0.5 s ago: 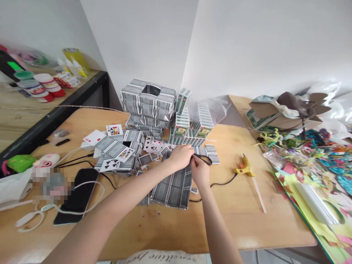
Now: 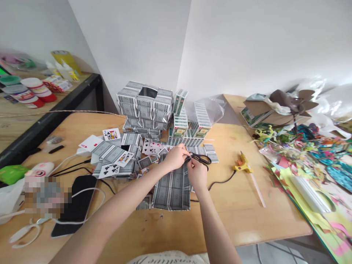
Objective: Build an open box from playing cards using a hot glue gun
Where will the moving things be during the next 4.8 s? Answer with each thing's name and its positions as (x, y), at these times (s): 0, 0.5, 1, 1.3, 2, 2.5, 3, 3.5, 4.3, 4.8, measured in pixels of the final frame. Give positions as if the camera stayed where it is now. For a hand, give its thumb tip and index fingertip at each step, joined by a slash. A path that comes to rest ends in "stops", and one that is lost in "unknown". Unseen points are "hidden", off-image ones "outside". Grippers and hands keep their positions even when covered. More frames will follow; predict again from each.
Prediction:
folded grey playing card: hidden hidden hidden hidden (156, 164) (172, 157) (184, 151) (183, 151) stops
left hand: (185, 155)/(191, 157) (185, 162)/(193, 161) (186, 156)/(191, 157) (158, 154)/(164, 158) (153, 160)/(156, 164) (172, 157)/(174, 154) (180, 149)/(185, 147) (178, 149)/(181, 148) (181, 152)/(185, 153) (177, 155)/(179, 142)
right hand: (191, 161)/(187, 164) (190, 161)/(188, 165) (190, 159)/(187, 163) (194, 159)/(192, 165) (195, 160)/(196, 154) (180, 167)/(176, 162) (191, 151)/(187, 148) (192, 155)/(189, 155) stops

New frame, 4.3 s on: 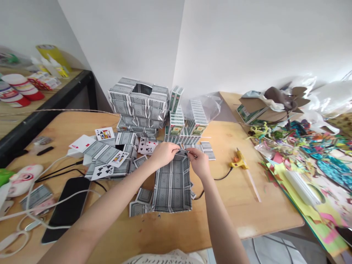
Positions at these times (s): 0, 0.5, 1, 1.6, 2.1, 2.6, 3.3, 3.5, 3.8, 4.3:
left hand: (178, 150)/(182, 152) (174, 154)/(176, 140) (175, 153)/(178, 151) (175, 153)/(177, 153) (175, 155)/(177, 154) (175, 154)/(176, 155) (174, 155)/(175, 154) (174, 155)/(175, 151) (174, 155)/(175, 152) (173, 160)/(177, 151)
right hand: (190, 154)/(186, 151) (189, 152)/(186, 152) (189, 155)/(184, 153) (188, 155)/(185, 154) (189, 155)/(186, 156) (188, 155)/(186, 156) (185, 156)/(184, 156) stops

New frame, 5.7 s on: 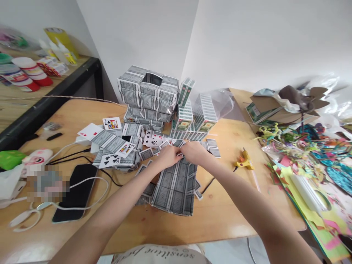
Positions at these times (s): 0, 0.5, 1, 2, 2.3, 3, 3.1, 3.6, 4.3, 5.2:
open box of grey playing cards: (175, 186) (177, 184) (178, 181) (175, 184) (177, 185) (180, 186) (181, 187) (182, 177) (184, 168) (184, 168)
left hand: (181, 156)/(180, 156) (180, 155)/(181, 154) (180, 154)/(183, 151) (182, 155)/(183, 156) (182, 157)/(184, 153) (180, 155)/(182, 158) (179, 156)/(181, 158) (185, 156)/(195, 153) (188, 179)/(194, 155) (189, 182)/(194, 160)
right hand: (185, 154)/(185, 156) (191, 154)/(190, 154) (195, 153)/(193, 155) (192, 154)/(189, 155) (194, 160)/(190, 163) (192, 161)/(189, 159) (191, 161)/(187, 159) (193, 169)/(197, 141) (191, 173)/(203, 145) (192, 177)/(202, 148)

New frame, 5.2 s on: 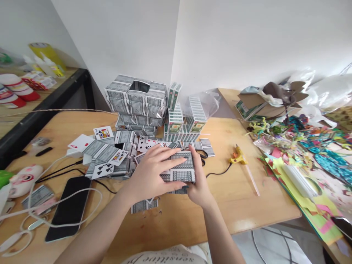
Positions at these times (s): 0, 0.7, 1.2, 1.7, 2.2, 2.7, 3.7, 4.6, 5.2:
open box of grey playing cards: (176, 170) (181, 184) (181, 183) (181, 180) (181, 184) stops
folded grey playing card: hidden hidden hidden (159, 149) (160, 149) (158, 150) (179, 151) (176, 152) (174, 150)
left hand: (182, 183)/(185, 161) (185, 155)/(188, 147) (178, 141)/(182, 143) (146, 186)/(151, 181) (159, 156)/(161, 147) (160, 153)/(160, 147) (176, 154)/(177, 146) (169, 151)/(172, 152) (167, 150)/(169, 151)

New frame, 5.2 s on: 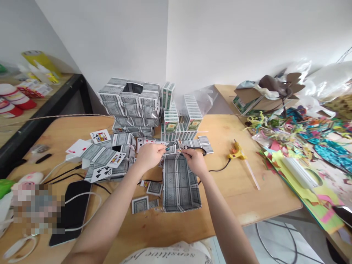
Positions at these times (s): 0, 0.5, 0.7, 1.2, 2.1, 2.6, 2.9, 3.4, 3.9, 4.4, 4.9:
folded grey playing card: (171, 150) (170, 150) (170, 149) (169, 150) (172, 152) (173, 153) (170, 153) (170, 154) stops
left hand: (164, 150)/(167, 150) (162, 150)/(166, 151) (162, 150)/(166, 151) (161, 149)/(166, 149) (164, 150)/(170, 150) (169, 154)/(173, 152) (166, 158)/(169, 147) (165, 160)/(162, 152) (166, 162)/(164, 158) (165, 160)/(166, 158) (165, 162)/(167, 158)
right hand: (185, 154)/(180, 152) (185, 154)/(179, 152) (185, 154)/(180, 152) (179, 153)/(172, 153) (180, 155)/(176, 154) (179, 154)/(175, 153) (178, 154)/(175, 153) (178, 155)/(176, 153) (178, 156)/(170, 153) (176, 156)/(170, 152) (176, 156)/(171, 155)

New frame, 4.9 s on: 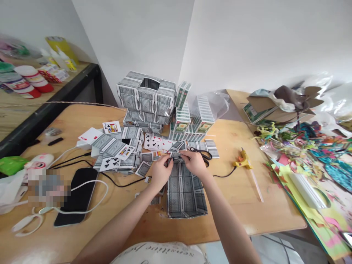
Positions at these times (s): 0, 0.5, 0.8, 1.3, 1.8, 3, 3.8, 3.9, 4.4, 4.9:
folded grey playing card: (176, 156) (176, 156) (175, 156) (176, 154) (176, 155) (178, 155) (185, 155) (185, 156) (184, 154) (181, 155)
left hand: (172, 161)/(173, 157) (173, 163)/(174, 161) (174, 163)/(175, 159) (173, 163)/(172, 160) (173, 162)/(173, 160) (173, 156)/(174, 148) (178, 155)/(184, 156) (178, 155)/(183, 155) (177, 154)/(182, 155) (175, 157)/(178, 158)
right hand: (183, 156)/(178, 154) (183, 157)/(178, 155) (182, 156)/(178, 155) (183, 156)/(180, 155) (182, 156)/(181, 157) (185, 159)/(184, 156) (191, 163)/(188, 165) (191, 162)/(187, 165) (190, 162)/(185, 161) (190, 162)/(185, 159)

